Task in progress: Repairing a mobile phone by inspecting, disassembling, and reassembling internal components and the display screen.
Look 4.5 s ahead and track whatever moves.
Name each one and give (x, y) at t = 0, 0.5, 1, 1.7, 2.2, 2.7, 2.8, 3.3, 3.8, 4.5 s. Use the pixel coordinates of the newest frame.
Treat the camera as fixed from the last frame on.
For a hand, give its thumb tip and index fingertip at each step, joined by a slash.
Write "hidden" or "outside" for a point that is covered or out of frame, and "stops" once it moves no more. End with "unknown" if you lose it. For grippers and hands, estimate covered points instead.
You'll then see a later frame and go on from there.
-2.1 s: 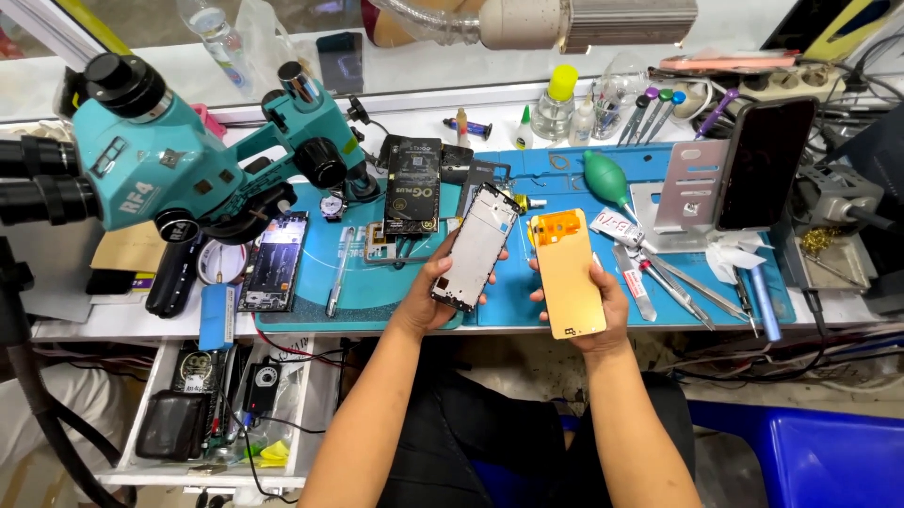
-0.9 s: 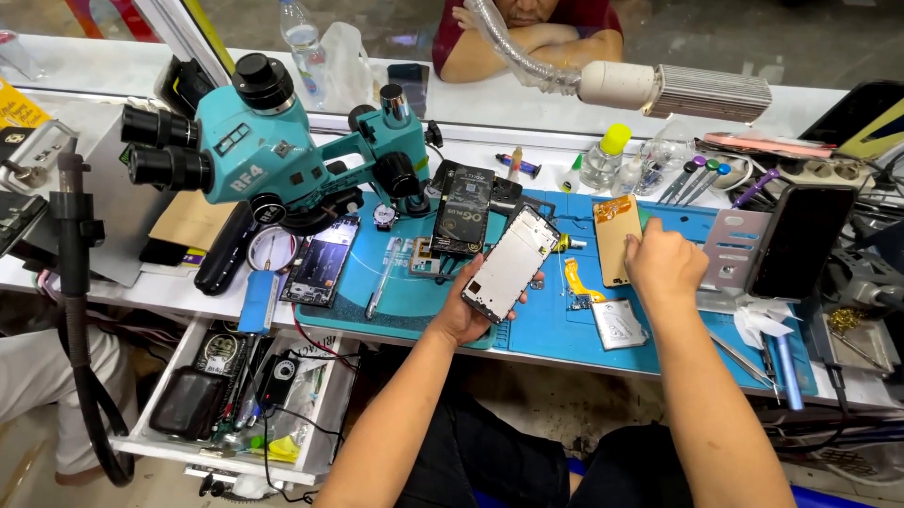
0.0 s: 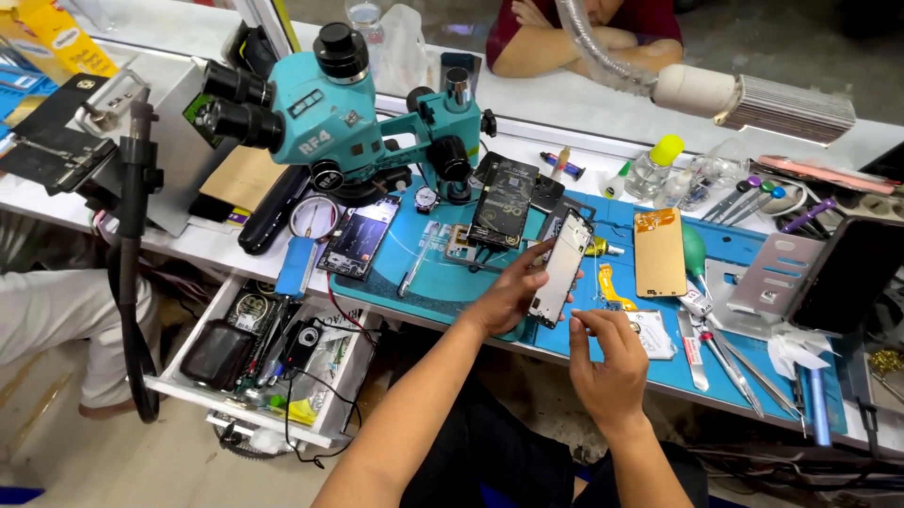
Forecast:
phone frame with silver backplate: (561, 267) (568, 294) (599, 331) (598, 341) stops
dark phone chassis: (360, 236) (360, 236) (360, 236) (360, 236) (371, 227) (370, 237) (370, 238) (453, 285) (514, 323) (419, 281)
black box with white label: hidden hidden hidden hidden hidden hidden hidden (467, 296) (512, 331) (519, 335)
left hand: (548, 274)/(561, 240) (564, 322)/(562, 248) (525, 371)/(513, 285) (390, 250)/(353, 211) (387, 244)/(340, 206) (381, 259)/(348, 219) (380, 261)/(349, 220) (454, 324)/(429, 259) (513, 371)/(486, 291) (432, 311)/(390, 249)
right hand: (573, 322)/(572, 315) (571, 353)/(600, 317) (611, 380)/(643, 336) (559, 407)/(565, 369) (538, 429)/(533, 405) (536, 419)/(532, 399) (534, 417)/(529, 398) (535, 365)/(517, 342) (532, 339)/(539, 328) (559, 341)/(549, 329)

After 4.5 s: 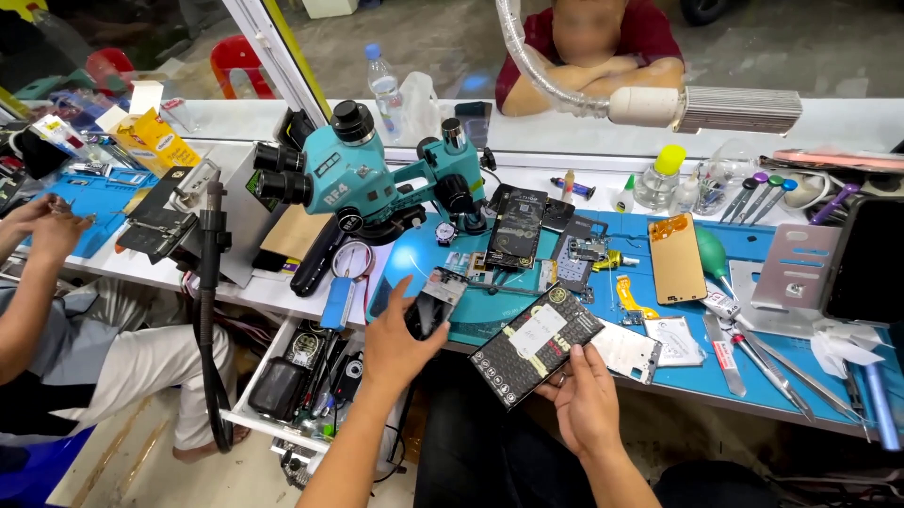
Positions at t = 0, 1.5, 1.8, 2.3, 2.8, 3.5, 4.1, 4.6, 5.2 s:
dark phone chassis: (434, 301) (406, 268) (401, 276) stops
black box with white label: (535, 346) (565, 353) (549, 357) (541, 364) (539, 366) (485, 342) (332, 250) (322, 257) (322, 257)
black OG Plus replacement screen: (516, 229) (516, 229) (516, 229) (516, 229) (516, 229) (516, 229) (516, 229) (516, 229) (527, 208)
left hand: (446, 326)/(408, 275) (421, 281)/(384, 251) (537, 391)/(507, 311) (544, 407)/(531, 322) (528, 399)/(532, 332) (490, 378)/(470, 314) (347, 273)/(326, 251) (477, 293)/(461, 280) (537, 236)/(511, 210)
right hand: (574, 349)/(565, 339) (605, 361)/(598, 354) (584, 365)/(575, 348) (546, 398)/(548, 364) (541, 397)/(543, 368) (547, 404)/(551, 366) (559, 410)/(559, 378) (551, 414)/(545, 389) (581, 435)/(573, 411)

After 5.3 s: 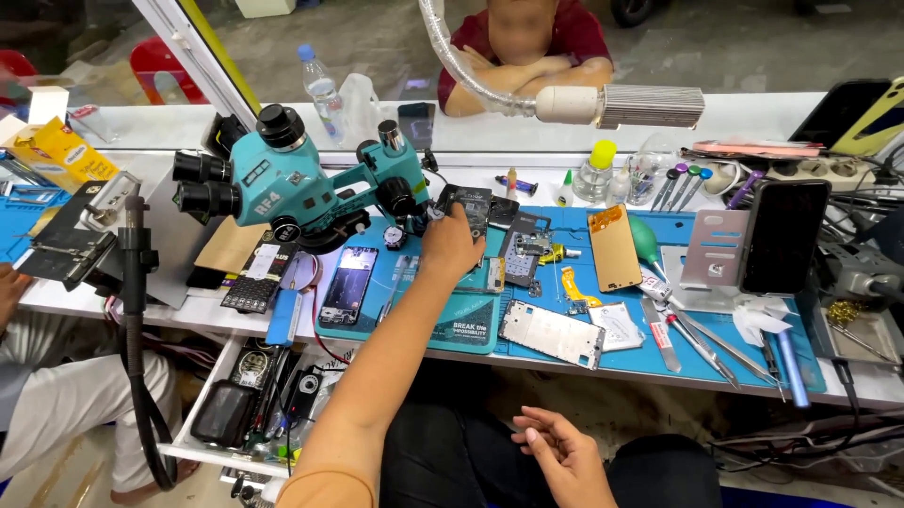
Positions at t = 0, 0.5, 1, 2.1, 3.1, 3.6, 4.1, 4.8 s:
phone frame with silver backplate: (552, 334) (552, 334) (552, 334) (552, 334) (552, 334) (552, 334) (552, 334) (525, 347)
black OG Plus replacement screen: (472, 210) (467, 216) (501, 305) (523, 323) (559, 325) (579, 334) (669, 325) (655, 324)
left hand: (482, 236)/(456, 215) (485, 244)/(451, 208) (458, 303)/(480, 294) (513, 350)/(529, 325) (525, 376)/(525, 344) (529, 386)/(534, 338) (502, 361)/(517, 292) (494, 350)/(525, 302)
right hand: (530, 431)/(522, 408) (533, 426)/(525, 405) (599, 381)/(588, 358) (547, 380)/(538, 362) (564, 376)/(567, 363) (577, 383)/(575, 369) (651, 372)/(657, 366) (643, 369)/(644, 361)

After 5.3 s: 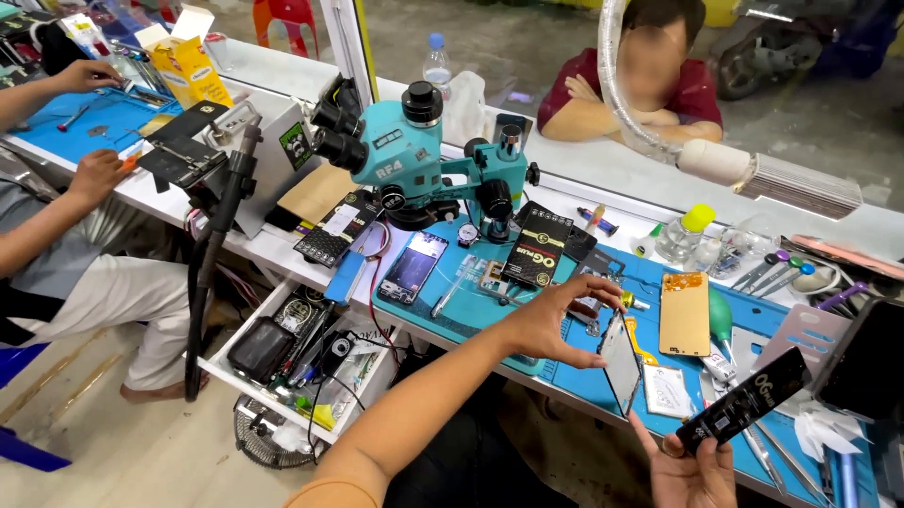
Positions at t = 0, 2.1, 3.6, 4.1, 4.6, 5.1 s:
phone frame with silver backplate: (620, 361) (552, 335) (599, 304) (600, 305) (642, 318) (723, 345)
black OG Plus replacement screen: (743, 401) (683, 336) (687, 341) (694, 344) (763, 371) (741, 357)
left hand: (604, 361)/(622, 295) (566, 297)/(613, 300) (564, 292)/(623, 314) (564, 293)/(623, 315) (606, 347)/(621, 311) (653, 413)/(626, 345)
right hand: (714, 432)/(724, 425) (664, 373)/(676, 369) (687, 382)/(689, 377) (694, 389)/(696, 383) (743, 417)/(754, 416) (717, 399)/(719, 398)

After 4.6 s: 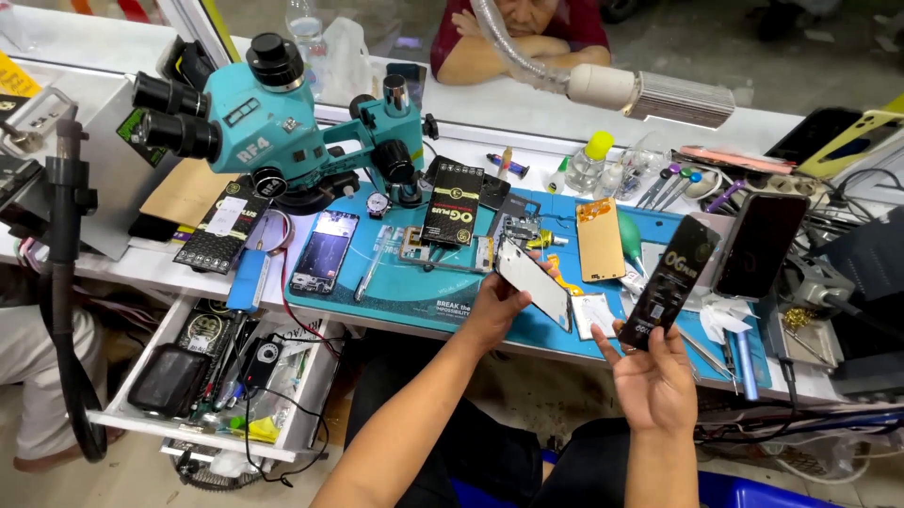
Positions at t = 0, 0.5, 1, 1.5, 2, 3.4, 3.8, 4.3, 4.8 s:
phone frame with silver backplate: (534, 284) (556, 312) (567, 316) (561, 319) (528, 268) (522, 258) (525, 279) hidden hidden
black OG Plus replacement screen: (668, 284) (648, 275) (632, 269) (617, 262) (578, 271) (550, 275) (544, 275) (536, 275) (531, 268)
left hand: (528, 294)/(537, 254) (579, 347)/(546, 288) (540, 412)/(550, 292) (545, 306)/(573, 308) (528, 292)/(538, 275) (532, 299)/(542, 279) (538, 301)/(544, 279) (537, 298)/(554, 271) (533, 290)/(545, 267)
right hand: (657, 330)/(665, 327) (634, 318)/(634, 317) (626, 311)/(628, 310) (615, 303)/(620, 294) (585, 313)/(585, 306) (560, 311)/(560, 299) (558, 313)/(564, 296) stops

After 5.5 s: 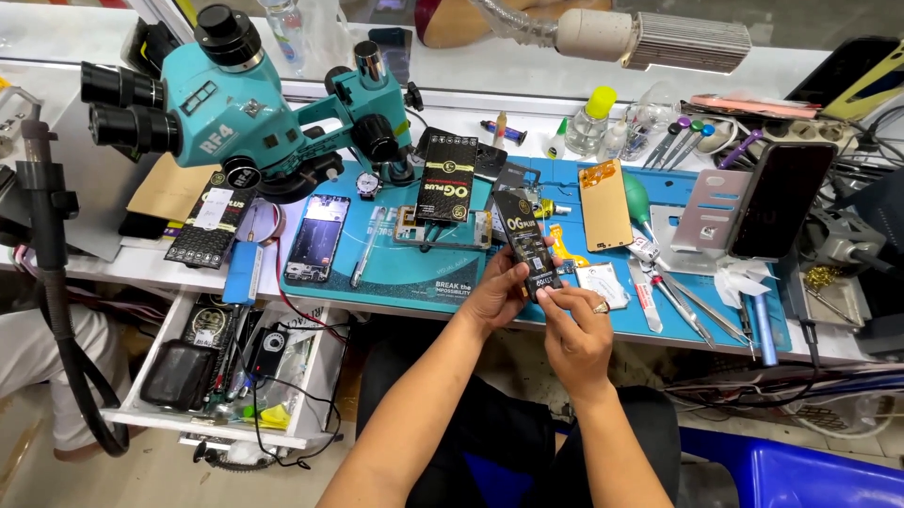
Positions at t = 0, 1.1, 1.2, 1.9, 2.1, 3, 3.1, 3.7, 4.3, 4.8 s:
black OG Plus replacement screen: (527, 244) (539, 241) (540, 237) (537, 244) (542, 259) (547, 261) (546, 263) (538, 262) (522, 245) (524, 248)
left hand: (532, 266)/(540, 239) (558, 290)/(550, 234) (558, 291)/(550, 238) (547, 285)/(548, 247) (531, 284)/(562, 257) (531, 284)/(562, 266) (530, 281)/(559, 267) (516, 274)/(554, 261) (501, 243)/(542, 239) (499, 240)/(542, 240)
right hand: (549, 298)/(535, 291) (551, 283)/(554, 254) (538, 270)/(547, 233) (540, 265)/(542, 231) (590, 238)/(593, 219) (587, 234)/(592, 219) (573, 239)/(575, 221) (578, 241)/(588, 214) (545, 303)/(552, 282) (558, 288)/(558, 281)

